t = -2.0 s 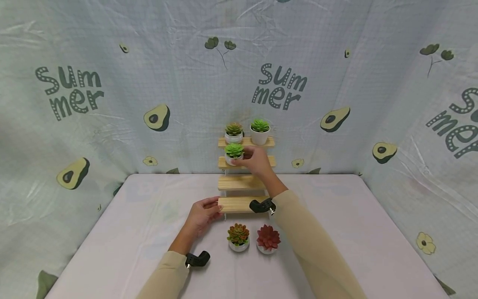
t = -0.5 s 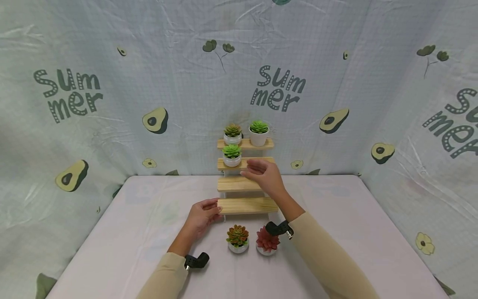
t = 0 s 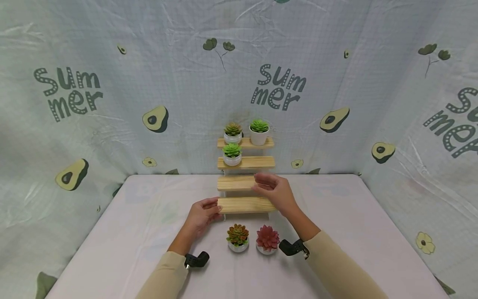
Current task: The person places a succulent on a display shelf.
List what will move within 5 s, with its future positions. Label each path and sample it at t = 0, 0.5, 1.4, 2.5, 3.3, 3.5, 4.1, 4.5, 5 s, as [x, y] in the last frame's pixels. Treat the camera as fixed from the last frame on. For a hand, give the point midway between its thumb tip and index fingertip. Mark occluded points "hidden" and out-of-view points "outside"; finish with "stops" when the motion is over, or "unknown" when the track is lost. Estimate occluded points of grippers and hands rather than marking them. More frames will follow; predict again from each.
red succulent in white pot: [267, 239] [267, 239] [267, 239] [267, 241] [266, 231] [267, 224] [267, 206] [267, 191] [263, 178]
right hand: [252, 181] [256, 204] [263, 237] [262, 242] [262, 230] [261, 225] [263, 208] [262, 192] [260, 180]

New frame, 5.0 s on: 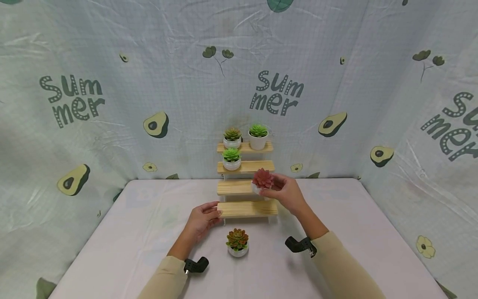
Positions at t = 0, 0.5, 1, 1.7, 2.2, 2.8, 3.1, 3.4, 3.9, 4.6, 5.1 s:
red succulent in white pot: [262, 181] [263, 170] [261, 164] [260, 158] stops
right hand: [259, 183] [259, 172] [256, 166] [256, 160] [256, 159] [256, 158] [257, 159] [262, 162] [265, 177] [254, 211] [246, 228]

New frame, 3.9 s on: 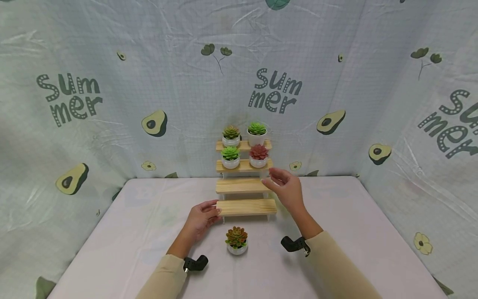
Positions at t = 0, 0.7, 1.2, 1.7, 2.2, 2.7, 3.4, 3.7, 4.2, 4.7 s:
orange-green succulent in white pot: [237, 240] [237, 240] [237, 240] [237, 240] [237, 240] [236, 239] [235, 230] [234, 224] [233, 219] [231, 209]
right hand: [264, 175] [253, 209] [245, 226] [238, 236] [233, 238] [232, 239] [231, 230] [231, 224] [229, 219] [226, 210]

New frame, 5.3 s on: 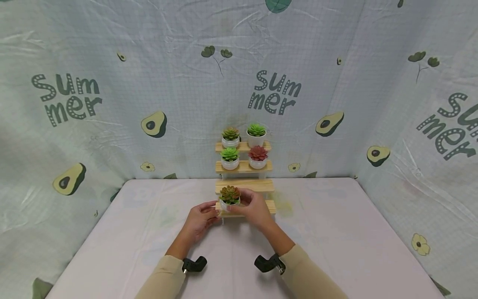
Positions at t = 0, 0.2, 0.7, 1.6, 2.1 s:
orange-green succulent in white pot: [230, 199] [231, 193] [232, 185] [230, 181] [230, 181]
right hand: [226, 198] [227, 194] [229, 185] [227, 181] [227, 181]

